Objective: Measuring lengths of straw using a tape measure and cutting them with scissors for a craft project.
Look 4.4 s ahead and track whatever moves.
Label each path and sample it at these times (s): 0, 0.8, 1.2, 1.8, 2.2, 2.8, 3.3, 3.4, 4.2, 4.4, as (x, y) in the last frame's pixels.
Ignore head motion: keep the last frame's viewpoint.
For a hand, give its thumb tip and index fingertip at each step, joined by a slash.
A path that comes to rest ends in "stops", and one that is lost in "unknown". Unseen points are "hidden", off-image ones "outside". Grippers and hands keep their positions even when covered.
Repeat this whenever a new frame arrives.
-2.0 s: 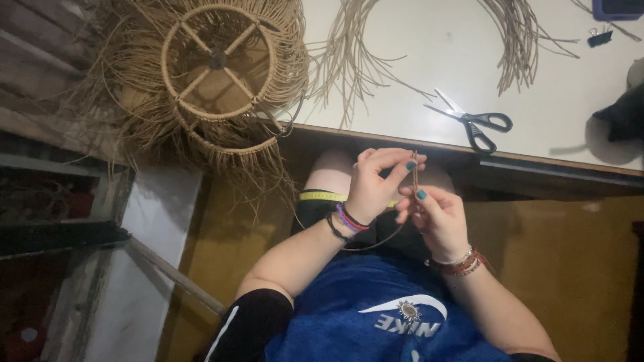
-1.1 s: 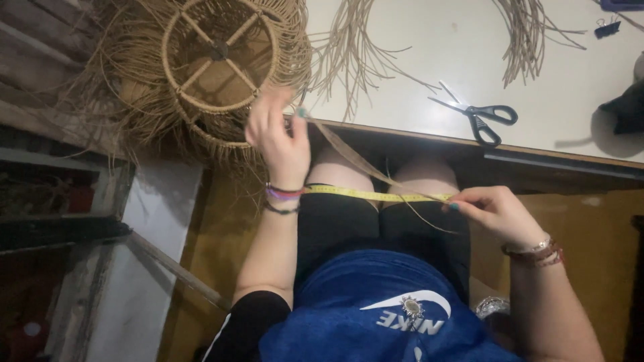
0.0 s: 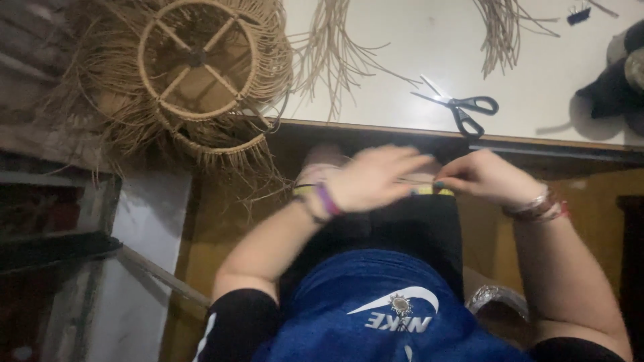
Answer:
black-handled scissors: (456, 106) (456, 106) (456, 106) (468, 124) (416, 189) (406, 189) (458, 107) (454, 109) stops
small bunch of straw strands: (415, 182) (407, 189) (423, 169) (353, 148) (389, 164) (396, 188) (390, 176) (390, 175) (400, 153) (386, 159)
left hand: (409, 189)/(428, 157) (340, 188)/(350, 186) (402, 172)/(408, 181) (343, 160)/(348, 164) (378, 173)/(377, 176) (388, 196)/(388, 207) (381, 194)/(385, 198) (379, 193)/(386, 196) (399, 151)/(411, 150) (380, 135)/(393, 147)
right hand: (444, 187)/(440, 188) (471, 184)/(463, 188) (440, 159)/(426, 153) (458, 158)/(458, 129) (416, 229)/(403, 201) (393, 219)/(394, 207) (481, 121)/(477, 111) (460, 128)/(459, 112) (398, 171)/(388, 178) (392, 178)/(386, 182)

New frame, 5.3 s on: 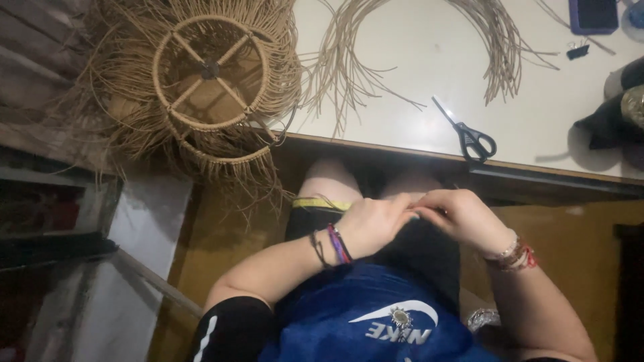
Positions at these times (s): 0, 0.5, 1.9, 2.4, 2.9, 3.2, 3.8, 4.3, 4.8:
black-handled scissors: (464, 132) (464, 132) (473, 132) (433, 208) (415, 200) (446, 184) (468, 129) (477, 128) (477, 128)
small bunch of straw strands: (415, 205) (391, 194) (396, 160) (395, 168) (405, 195) (397, 186) (400, 176) (401, 158) (404, 156)
left hand: (413, 213)/(404, 201) (312, 190)/(309, 189) (381, 169)/(385, 181) (380, 173)/(380, 192) (400, 203)/(397, 219) (391, 192)/(393, 207) (390, 184)/(397, 198) (398, 165)/(407, 148) (407, 156)/(418, 167)
right hand: (420, 219)/(414, 210) (474, 211)/(471, 203) (490, 150)/(496, 132) (434, 238)/(426, 215) (413, 233)/(411, 218) (440, 197)/(446, 170) (467, 153)/(466, 131) (405, 183)/(401, 181) (403, 174)/(392, 175)

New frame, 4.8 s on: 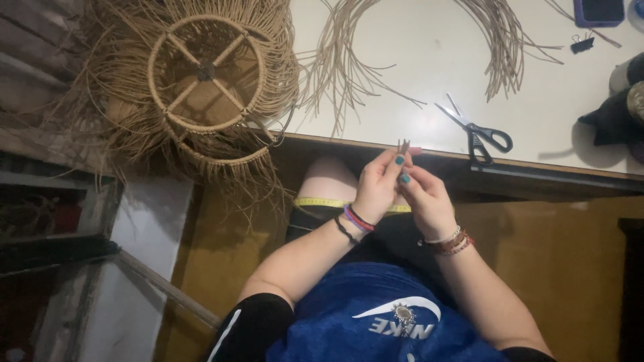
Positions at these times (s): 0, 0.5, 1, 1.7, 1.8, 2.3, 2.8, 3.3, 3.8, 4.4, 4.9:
black-handled scissors: (474, 130) (474, 130) (474, 130) (474, 130) (474, 130) (473, 125) (491, 144) (427, 177) (420, 188) (471, 122) (471, 122)
small bunch of straw strands: (404, 156) (381, 194) (418, 201) (390, 188) (399, 196) (417, 161) (383, 145) (396, 157) (403, 184) (396, 168) (396, 140)
left hand: (407, 155)/(417, 167) (307, 142)/(317, 134) (409, 203)/(408, 188) (338, 197)/(338, 175) (395, 218)/(399, 160) (396, 175)/(404, 172) (365, 160)/(376, 162) (381, 166)/(388, 170) (388, 188)/(391, 205) (391, 182)/(415, 165) (394, 153)/(405, 154)
right hand: (402, 174)/(392, 174) (472, 218)/(463, 211) (432, 208)/(424, 201) (444, 194)/(445, 195) (414, 196)/(416, 199) (489, 137)/(497, 116) (479, 174)/(479, 151) (424, 194)/(410, 187) (426, 207)/(418, 210) (484, 137)/(487, 123) (407, 180)/(401, 179)

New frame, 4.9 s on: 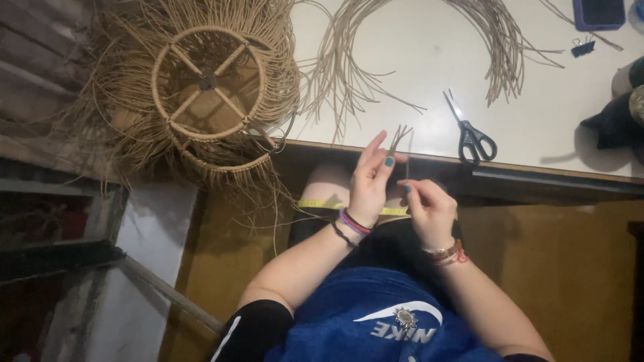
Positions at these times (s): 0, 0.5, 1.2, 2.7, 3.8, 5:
black-handled scissors: (468, 130) (468, 130) (468, 130) (468, 130) (437, 211) (476, 147)
small bunch of straw strands: (394, 147) (409, 159) (376, 198) (420, 176) (391, 166) (395, 186)
left hand: (392, 159)/(404, 161) (407, 168)/(419, 173) (294, 136)/(303, 125) (402, 192)/(408, 190) (378, 176)/(388, 178) (392, 198)/(414, 176)
right hand: (406, 186)/(400, 185) (402, 186)/(398, 199) (470, 225)/(461, 233) (442, 157)/(441, 147) (444, 249)/(433, 229) (482, 170)/(499, 142)

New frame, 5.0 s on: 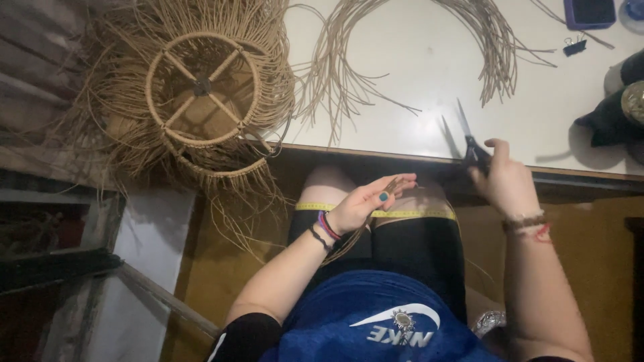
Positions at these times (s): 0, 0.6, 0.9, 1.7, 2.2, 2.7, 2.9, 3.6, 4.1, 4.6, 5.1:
yellow tape measure: (380, 214) (380, 214) (380, 214) (380, 214) (380, 214) (378, 216) (374, 211) (385, 251) (396, 249) (366, 231) (390, 213)
small bunch of straw strands: (390, 187) (392, 193) (412, 215) (434, 28) outside hidden hidden hidden hidden hidden hidden
single straw strand: hidden (433, 188) hidden hidden hidden (429, 182) (404, 193) hidden hidden hidden hidden
left hand: (388, 199)/(409, 177) (393, 193)/(396, 211) (402, 208)/(405, 220) (323, 107)/(335, 95) (383, 11)/outside (336, 216)/(341, 205) (337, 215)/(336, 204) (378, 247)/(375, 243) (388, 252)/(386, 245) (378, 238)/(374, 230) (380, 207)/(385, 203)
right hand: (478, 170)/(494, 142) (446, 195)/(434, 194) (420, 212)/(413, 197) (541, 147)/(531, 148) (523, 111)/(537, 85) (434, 201)/(418, 195) (413, 210)/(400, 201) (405, 225)/(396, 221) (400, 221)/(391, 217) (395, 224)/(389, 241) (409, 219)/(401, 232)

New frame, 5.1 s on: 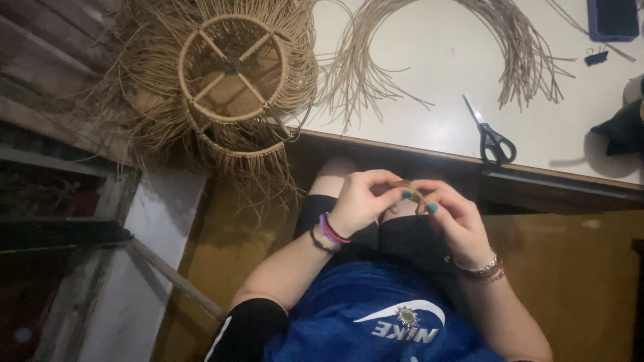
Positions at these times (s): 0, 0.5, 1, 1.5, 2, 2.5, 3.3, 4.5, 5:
yellow tape measure: (415, 196) (415, 185) (399, 175) (369, 185) (421, 213) (408, 201) (440, 216) (423, 212) (422, 208)
single straw strand: hidden hidden (404, 175) (371, 181) (390, 189) (410, 196) (441, 209) (424, 205) (426, 203)
left hand: (402, 192)/(407, 188) (411, 190)/(413, 185) (366, 146)/(365, 144) (293, 146)/(292, 141) (415, 207)/(418, 205) (333, 179)/(337, 183) (411, 206)/(413, 208) (345, 190)/(350, 196) (342, 189)/(346, 198)
right hand: (431, 206)/(421, 219) (423, 199)/(414, 206) (438, 207)/(429, 188) (457, 223)/(448, 223) (431, 214)/(425, 211) (487, 218)/(477, 215) (476, 219)/(469, 217) (507, 231)/(499, 226) (510, 230)/(501, 224)

